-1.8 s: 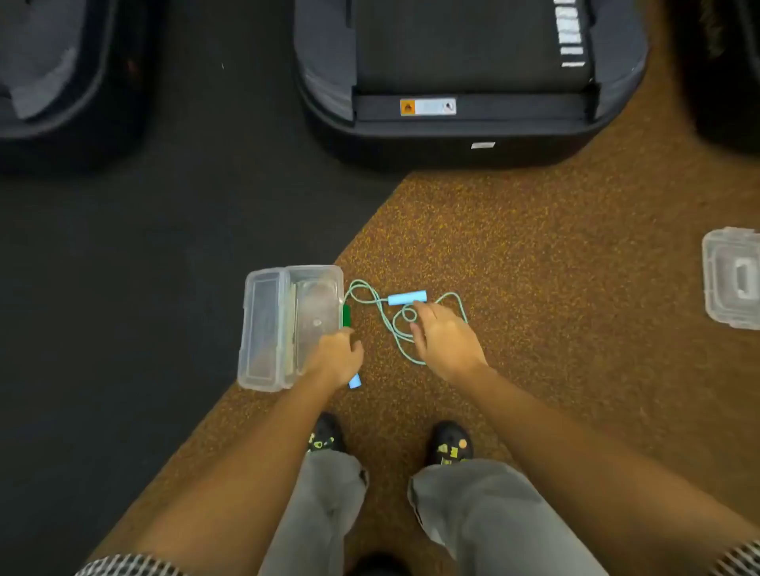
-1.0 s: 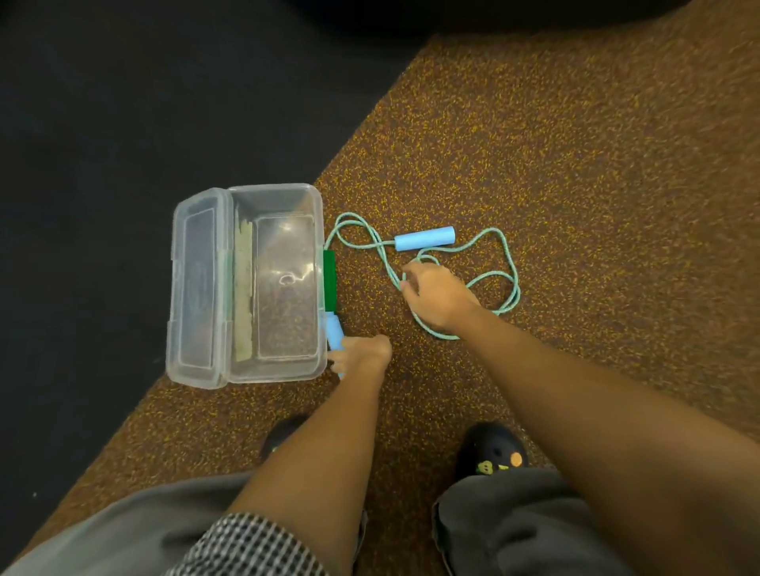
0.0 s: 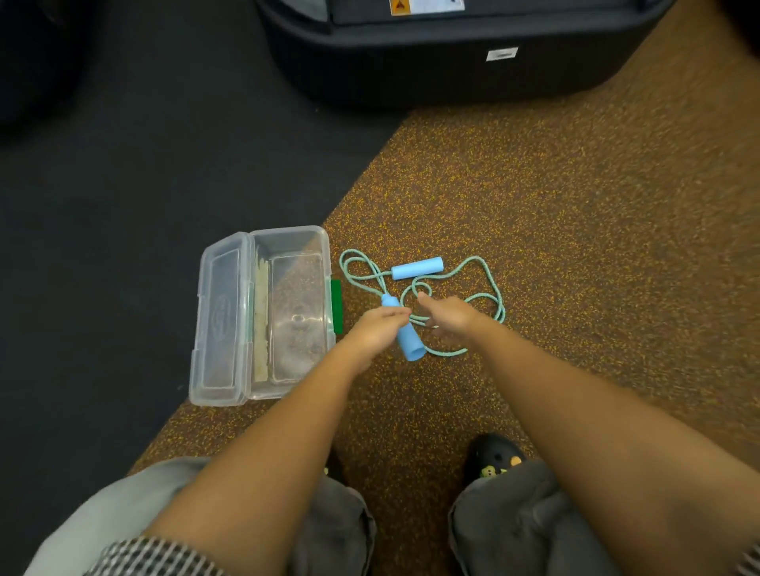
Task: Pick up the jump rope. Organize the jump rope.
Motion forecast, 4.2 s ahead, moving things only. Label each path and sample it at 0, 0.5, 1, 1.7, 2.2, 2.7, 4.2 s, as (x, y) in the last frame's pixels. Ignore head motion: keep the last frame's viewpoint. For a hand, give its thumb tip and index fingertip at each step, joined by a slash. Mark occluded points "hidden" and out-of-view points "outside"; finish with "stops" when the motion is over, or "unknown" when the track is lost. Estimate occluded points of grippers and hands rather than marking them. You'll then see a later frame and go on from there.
green jump rope with blue handles: (418, 290) (403, 327) (418, 313) (412, 318) (429, 246) (440, 270) (418, 255)
left hand: (407, 315)/(413, 312) (374, 320)/(415, 322) (380, 224)/(404, 252) (373, 246)/(395, 262) (342, 188)/(360, 206) (445, 238)/(433, 227) (370, 195)/(376, 209)
right hand: (418, 293)/(421, 316) (384, 256)/(382, 277) (377, 233)/(376, 249) (387, 249)/(371, 208) (420, 231)/(422, 251) (446, 131)/(433, 167) (458, 199)/(465, 221)

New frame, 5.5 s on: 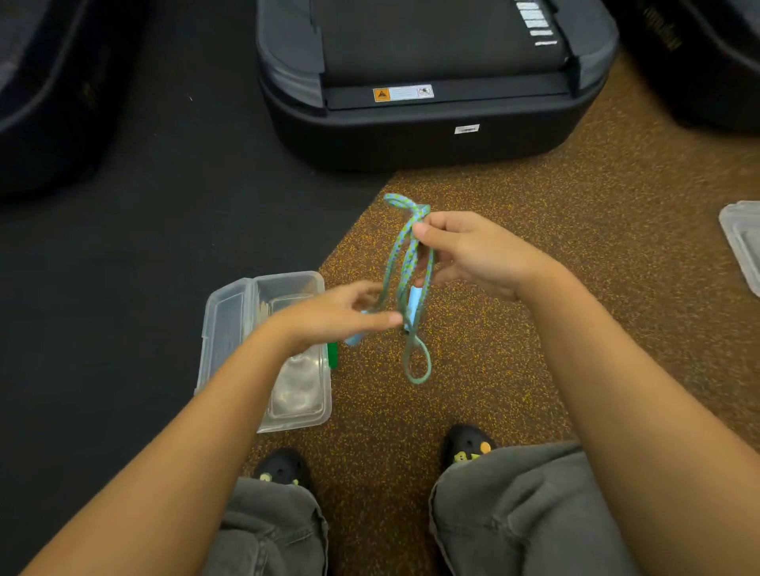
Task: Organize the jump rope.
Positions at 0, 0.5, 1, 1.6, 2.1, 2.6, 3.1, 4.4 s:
green jump rope with blue handles: (406, 276) (407, 264) (401, 239) (396, 291) (411, 302) (407, 324) (417, 301) (378, 322)
left hand: (405, 318)/(396, 287) (416, 300)/(412, 301) (379, 245)/(397, 256) (377, 240)/(397, 249) (405, 306)/(402, 298) (389, 259)/(388, 287) (373, 278)/(367, 324) (414, 280)/(441, 309)
right hand: (407, 228)/(402, 249) (431, 193)/(416, 206) (466, 229)/(491, 224) (380, 312)/(379, 307) (400, 263)/(412, 272) (409, 275)/(397, 231) (417, 253)/(419, 283) (402, 304)/(368, 277)

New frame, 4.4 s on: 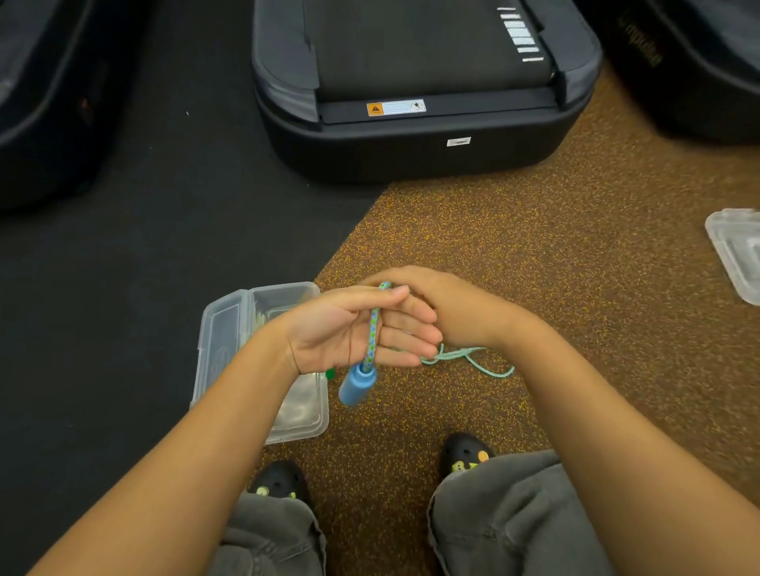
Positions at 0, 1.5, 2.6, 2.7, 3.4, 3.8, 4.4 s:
green jump rope with blue handles: (374, 333) (373, 317) (359, 301) (355, 293) (392, 312) (391, 283) (368, 314)
left hand: (408, 292)/(435, 319) (397, 261)/(434, 332) (366, 241)/(396, 232) (353, 239)/(382, 228) (398, 266)/(375, 312) (331, 225)/(322, 263) (368, 236)/(355, 277)
right hand: (397, 315)/(364, 289) (373, 309)/(393, 289) (372, 320)/(382, 331) (379, 326)/(394, 338) (384, 288)/(398, 280) (466, 340)/(497, 354) (408, 283)/(405, 230)

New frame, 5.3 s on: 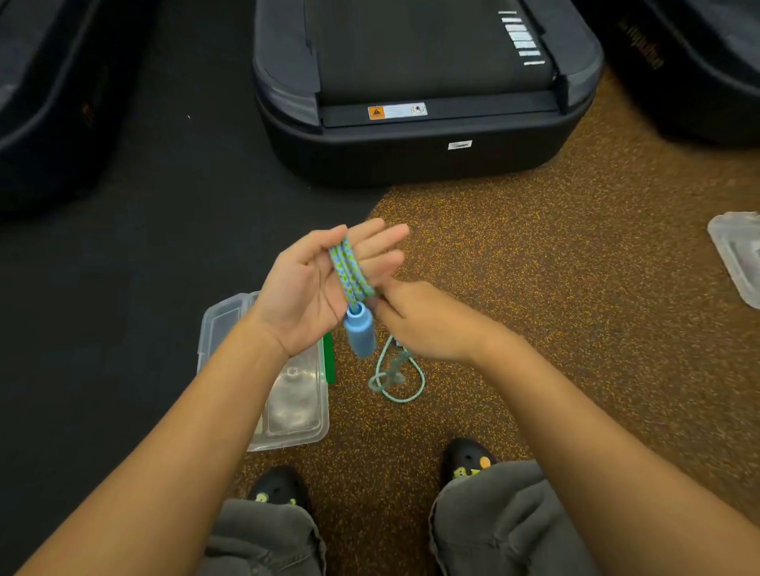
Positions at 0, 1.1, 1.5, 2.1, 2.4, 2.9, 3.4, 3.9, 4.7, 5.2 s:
green jump rope with blue handles: (359, 295) (357, 296) (373, 288) (357, 298) (352, 296) (364, 297) (351, 289) (364, 293) (349, 277) (364, 287)
left hand: (351, 233)/(396, 224) (340, 208)/(391, 214) (355, 245)/(356, 214) (310, 211)/(324, 198) (382, 245)/(408, 249) (380, 225)/(424, 282) (357, 226)/(380, 222) (389, 237)/(365, 300) (366, 249)/(386, 242) (400, 253)/(399, 306)
right hand: (361, 296)/(359, 303) (376, 286)/(387, 282) (402, 313)/(411, 310) (434, 364)/(437, 347) (365, 285)/(357, 245) (374, 280)/(363, 291) (357, 300)/(371, 313) (381, 251)/(397, 264) (354, 318)/(376, 329) (387, 257)/(397, 277)

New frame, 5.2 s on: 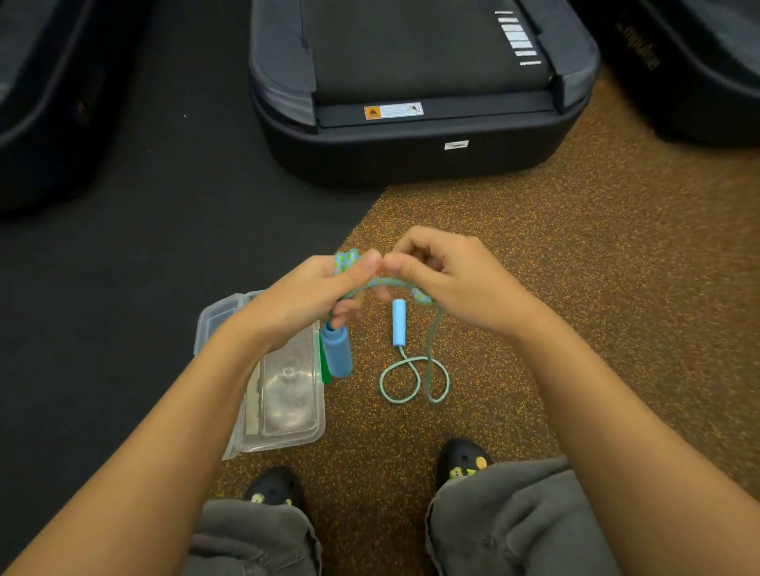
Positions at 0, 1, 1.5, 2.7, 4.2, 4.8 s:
green jump rope with blue handles: (356, 287) (363, 295) (340, 260) (354, 281) (358, 274) (364, 297)
left hand: (392, 253)/(391, 307) (402, 260)/(395, 307) (338, 213)/(366, 191) (357, 231)/(387, 225) (352, 227)/(377, 223) (395, 248)/(388, 326)
right hand: (380, 257)/(390, 278) (388, 268)/(382, 278) (363, 297)/(375, 310) (369, 296)/(373, 304) (371, 291)/(374, 298) (368, 277)/(386, 288)

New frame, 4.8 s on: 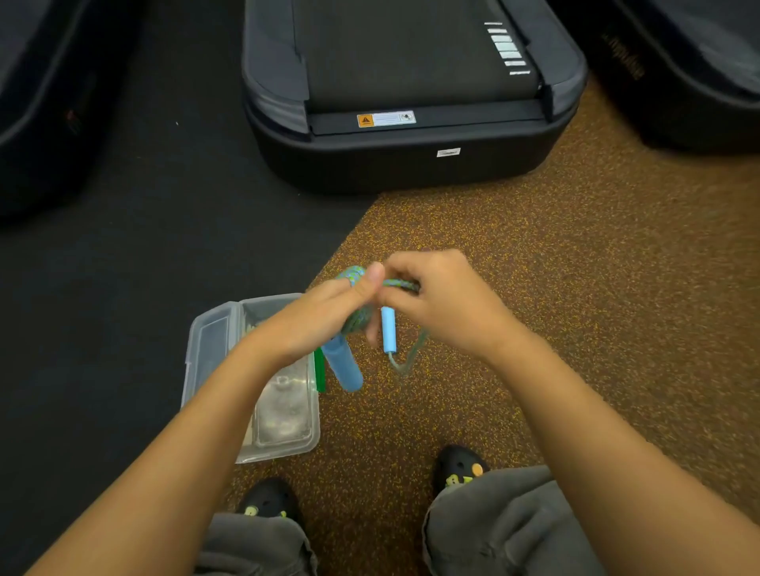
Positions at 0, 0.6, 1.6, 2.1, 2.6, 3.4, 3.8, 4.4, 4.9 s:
green jump rope with blue handles: (359, 306) (327, 265) (356, 278) (335, 272) (368, 305) (343, 291) (346, 295) (334, 295) (339, 286)
left hand: (390, 258)/(384, 336) (308, 215)/(351, 205) (342, 222)/(367, 261) (340, 225)/(382, 244) (378, 249)/(394, 328) (314, 211)/(320, 253) (335, 218)/(335, 276) (347, 230)/(319, 300) (360, 242)/(335, 291)
right hand: (362, 286)/(381, 297) (354, 291)/(355, 312) (381, 247)/(380, 270) (351, 309)/(367, 316) (379, 270)/(389, 276) (350, 239)/(319, 267) (346, 247)/(325, 271) (329, 264)/(312, 285) (331, 263)/(328, 285)

